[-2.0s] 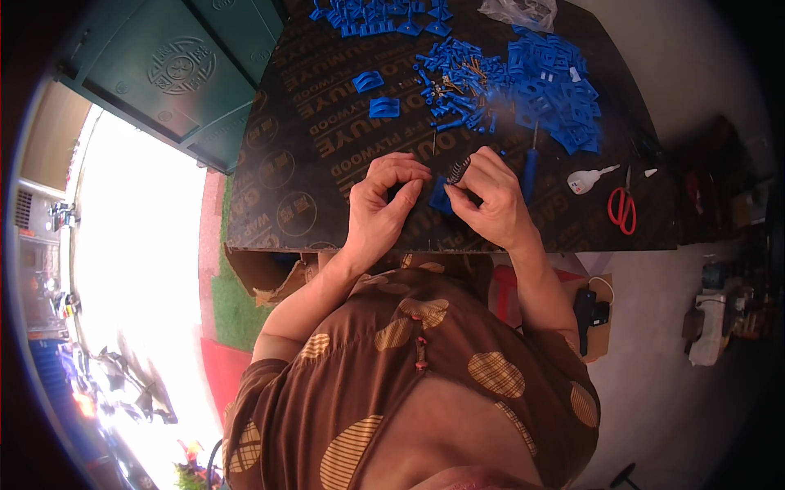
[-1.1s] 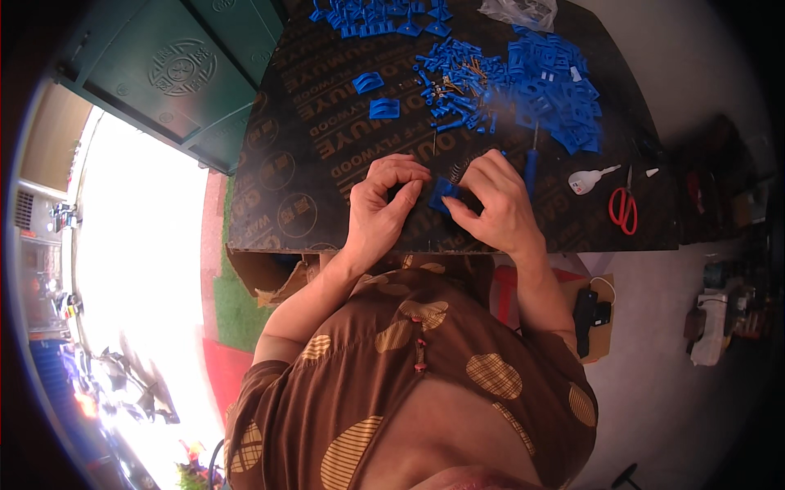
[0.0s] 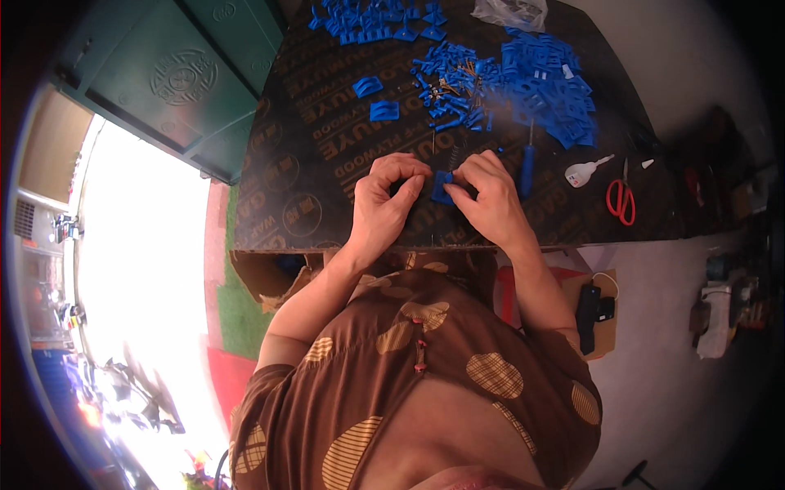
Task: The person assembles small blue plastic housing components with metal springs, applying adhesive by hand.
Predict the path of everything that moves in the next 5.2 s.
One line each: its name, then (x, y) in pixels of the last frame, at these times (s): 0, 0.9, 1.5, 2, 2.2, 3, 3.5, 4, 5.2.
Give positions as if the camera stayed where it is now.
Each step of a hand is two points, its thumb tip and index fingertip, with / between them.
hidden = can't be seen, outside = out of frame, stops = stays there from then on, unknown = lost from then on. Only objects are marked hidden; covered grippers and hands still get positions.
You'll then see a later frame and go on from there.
blue plastic base with coiled spring antenna: (444, 186) (444, 150) (440, 157) (447, 155) (448, 150) (446, 151) (446, 150) (445, 153) (432, 155)
left hand: (419, 181)/(426, 176) (424, 154)/(448, 137) (388, 146)/(462, 148) (392, 146)/(465, 141) (412, 153)/(456, 131) (444, 174)/(434, 130) (448, 178)/(431, 131) (444, 178)/(432, 131) (455, 189)/(406, 132)
right hand: (452, 187)/(461, 181) (452, 139)/(469, 141) (457, 152)/(465, 145) (473, 139)/(473, 136) (496, 108)/(487, 101) (493, 89)/(476, 90) (482, 97)/(477, 102) (481, 102)/(477, 107) (490, 131)/(479, 121)

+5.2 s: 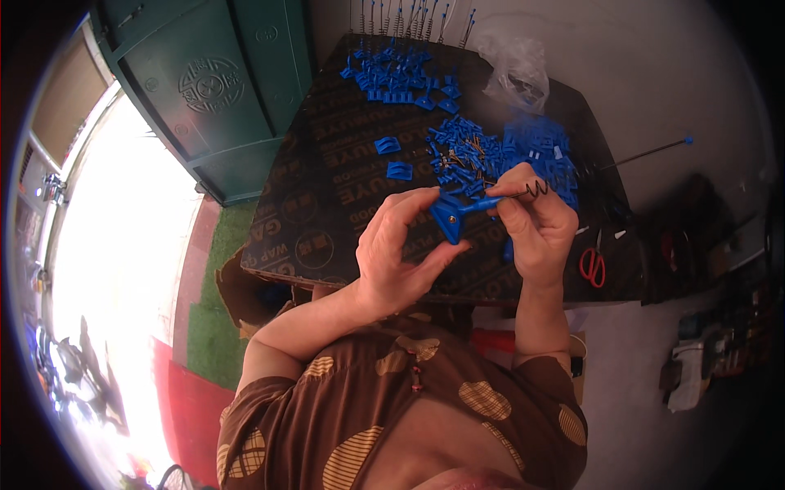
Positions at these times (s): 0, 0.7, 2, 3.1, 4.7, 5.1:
blue plastic base with coiled spring antenna: (451, 214) (453, 215) (460, 228) (444, 220) (440, 231) (437, 228)
left hand: (461, 244)/(436, 193) (456, 239)/(443, 196) (441, 220)/(458, 213) (451, 242)/(428, 201) (446, 251)/(428, 212) (447, 245)/(427, 213)
right hand: (499, 201)/(491, 193) (489, 188)/(485, 186) (488, 189)/(490, 198) (488, 216)/(483, 201) (483, 219)/(480, 212) (472, 209)/(473, 200)

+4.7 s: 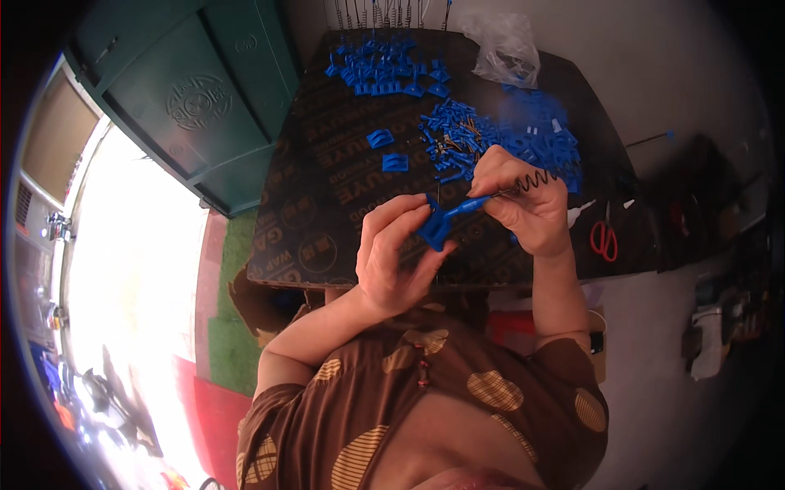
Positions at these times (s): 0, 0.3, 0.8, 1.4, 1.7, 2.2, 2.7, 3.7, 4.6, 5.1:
left hand: (447, 241)/(421, 204) (447, 235)/(421, 206) (443, 233)/(411, 192) (425, 221)/(416, 184) (408, 199)/(433, 199) (423, 209)/(442, 204) (419, 207)/(444, 206) (403, 193)/(449, 208) (398, 191)/(450, 216) (409, 199)/(447, 222)
right hand: (480, 205)/(476, 198) (468, 196)/(468, 187) (465, 197)/(462, 183) (470, 191)/(471, 184) (467, 176)/(472, 180) (470, 167)/(472, 174) (465, 174)/(470, 176) (464, 168)/(466, 178) (457, 168)/(460, 177) (460, 182)/(468, 189)

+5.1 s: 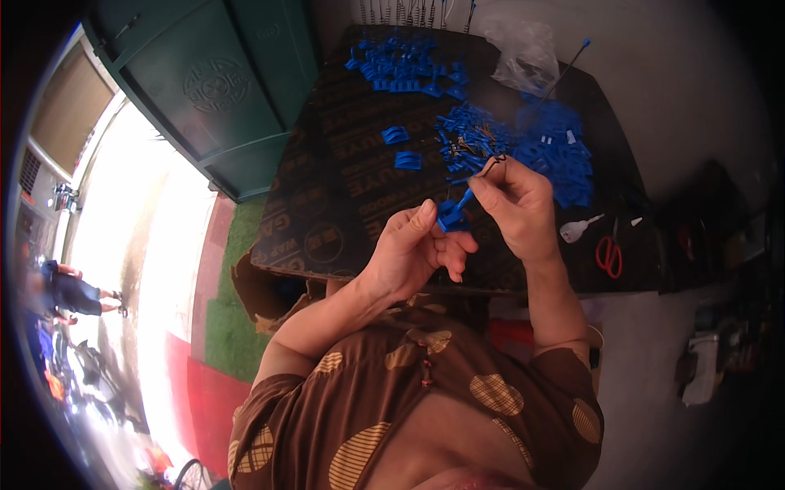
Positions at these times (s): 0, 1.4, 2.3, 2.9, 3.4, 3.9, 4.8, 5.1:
blue plastic base with coiled spring antenna: (453, 216) (522, 212) (399, 196) (374, 184) (367, 172) (341, 121) (350, 86) (350, 86)
left hand: (421, 198)/(456, 223) (513, 213)/(517, 207) (400, 203)/(399, 197) (382, 196)/(369, 183) (369, 183)/(356, 171) (345, 131)/(333, 124) (352, 94)/(340, 87) (352, 93)/(339, 87)
right hand: (472, 184)/(480, 192) (530, 199)/(541, 201) (400, 182)/(413, 184) (382, 175)/(391, 176) (397, 183)/(404, 174) (469, 175)/(468, 174) (487, 183)/(485, 181) (486, 184)/(484, 182)

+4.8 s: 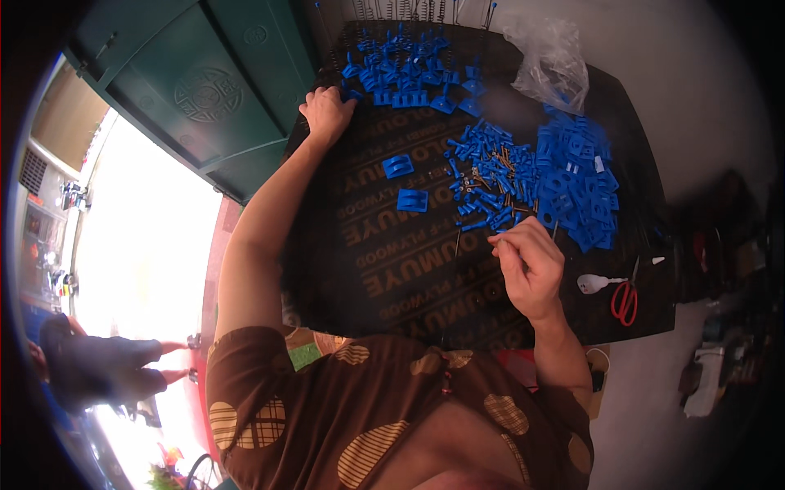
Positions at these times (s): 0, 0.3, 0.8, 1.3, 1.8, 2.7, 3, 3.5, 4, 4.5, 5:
blue plastic base with coiled spring antenna: (350, 94) (349, 96) (392, 131) (491, 202) (506, 215) (496, 190) (490, 181) (487, 190) stops
left hand: (352, 104)/(338, 96) (351, 103)/(336, 97) (389, 142)/(380, 129) (488, 228)/(489, 186) (497, 235)/(505, 191) (496, 202)/(503, 189) (489, 189)/(491, 177) (495, 200)/(498, 183) (493, 193)/(502, 185) (491, 192)/(497, 180) (492, 190)/(499, 186)
right hand: (502, 240)/(499, 238) (500, 241)/(498, 239) (497, 230)/(492, 229) (564, 172)/(542, 161) (541, 156)/(530, 155) (528, 168)/(529, 172) (527, 163)/(523, 154) (522, 161)/(516, 155) (527, 157)/(512, 157) (499, 171)/(505, 167) (510, 174)/(509, 166)

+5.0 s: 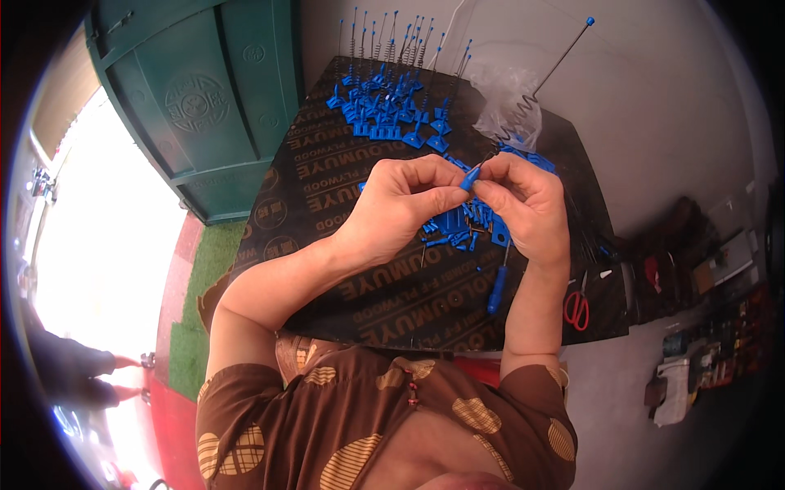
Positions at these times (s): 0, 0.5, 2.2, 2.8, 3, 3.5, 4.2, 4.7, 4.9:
blue plastic base with coiled spring antenna: (455, 198) (453, 195) (452, 206) (455, 199) (455, 196) (448, 174) (430, 141) (442, 158) (447, 169)
left hand: (462, 194)/(467, 193) (460, 200)/(460, 193) (463, 188)/(469, 193) (467, 207)/(465, 194) (468, 215)/(462, 197) (462, 195)/(451, 167) (443, 156)/(422, 129) (453, 175)/(442, 147) (465, 191)/(448, 157)
right hand: (475, 185)/(474, 179) (475, 176)/(474, 175) (476, 179)/(473, 179) (487, 172)/(482, 174) (489, 166)/(485, 171) (493, 149)/(480, 147) (480, 153)/(485, 171) (489, 149)/(480, 148) (488, 148)/(482, 146)

